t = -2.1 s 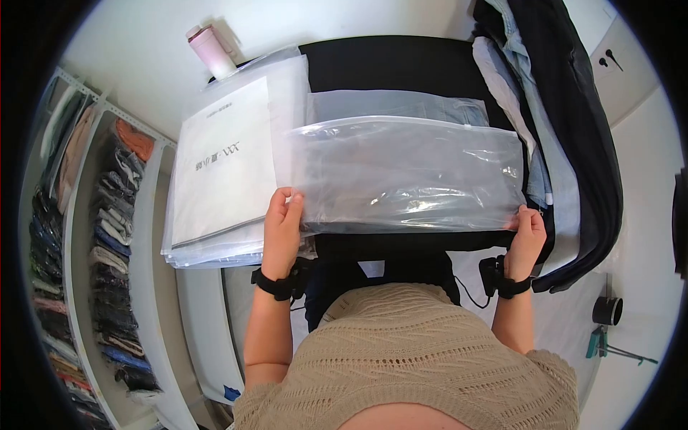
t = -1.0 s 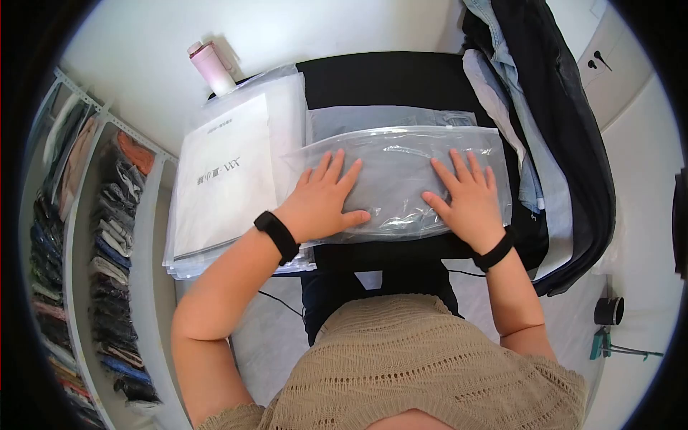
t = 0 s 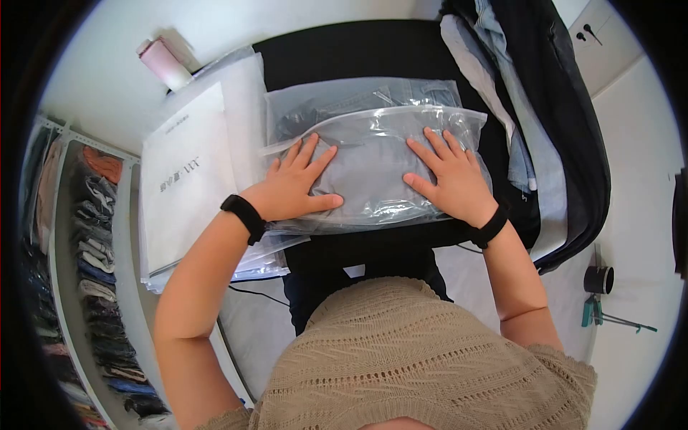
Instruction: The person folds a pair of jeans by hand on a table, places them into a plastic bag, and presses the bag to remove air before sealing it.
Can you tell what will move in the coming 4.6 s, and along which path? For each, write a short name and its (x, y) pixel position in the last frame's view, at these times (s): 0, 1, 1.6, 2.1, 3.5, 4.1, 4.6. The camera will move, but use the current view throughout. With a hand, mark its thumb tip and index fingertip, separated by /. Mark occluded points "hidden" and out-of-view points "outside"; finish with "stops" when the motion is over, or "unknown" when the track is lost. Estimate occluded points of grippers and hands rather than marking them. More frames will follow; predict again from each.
left hand: (337, 203)/(331, 150) (357, 192)/(344, 129) unknown
right hand: (410, 180)/(415, 143) (382, 175)/(383, 131) (423, 170)/(412, 122) (445, 166)/(429, 124) (418, 228)/(408, 189) (420, 221)/(409, 186) (473, 205)/(481, 165)

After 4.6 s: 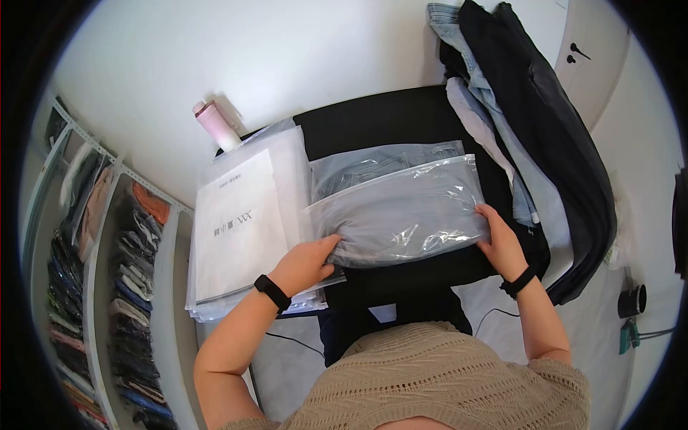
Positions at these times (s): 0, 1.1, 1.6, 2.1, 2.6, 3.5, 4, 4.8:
blue jeans in clear plastic bag: (394, 204) (428, 195) (418, 191) (420, 163) (413, 200) (412, 205) (413, 203) (412, 213)
left hand: (330, 266)/(338, 238) (308, 169)/(315, 143) (348, 243)/(342, 196) (340, 171)/(335, 161) (343, 223)/(318, 202) (349, 252)/(330, 234) (345, 228)/(348, 208) (336, 224)/(335, 218)
right hand: (480, 243)/(480, 208) (501, 233)/(506, 201) (499, 219)/(501, 205) (504, 193)/(502, 179) (498, 204)/(495, 198) (512, 216)/(490, 217) (504, 229)/(494, 225) (483, 263)/(507, 225)

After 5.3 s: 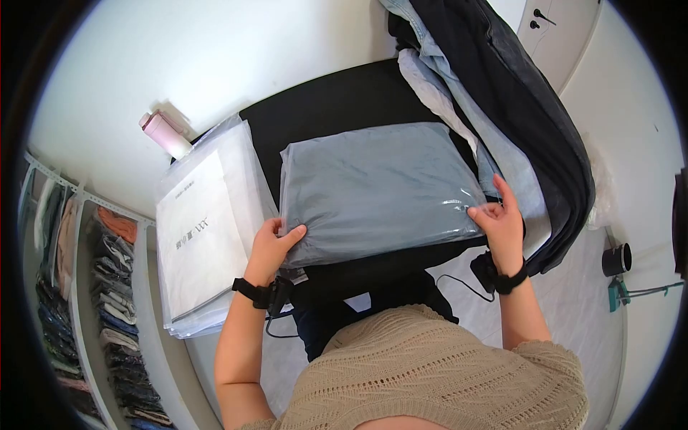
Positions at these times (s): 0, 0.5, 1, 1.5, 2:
blue jeans in clear plastic bag: (378, 192) (377, 194) (376, 194) (335, 105) (335, 84)
left hand: (302, 228)/(290, 223) (307, 229)/(304, 228) (308, 228)/(306, 226) (292, 139)/(281, 132) (297, 118)/(275, 122)
right hand: (471, 214)/(493, 180) (457, 209)/(461, 194) (462, 203)/(464, 179) (410, 96)/(419, 97) (368, 105)/(367, 99)

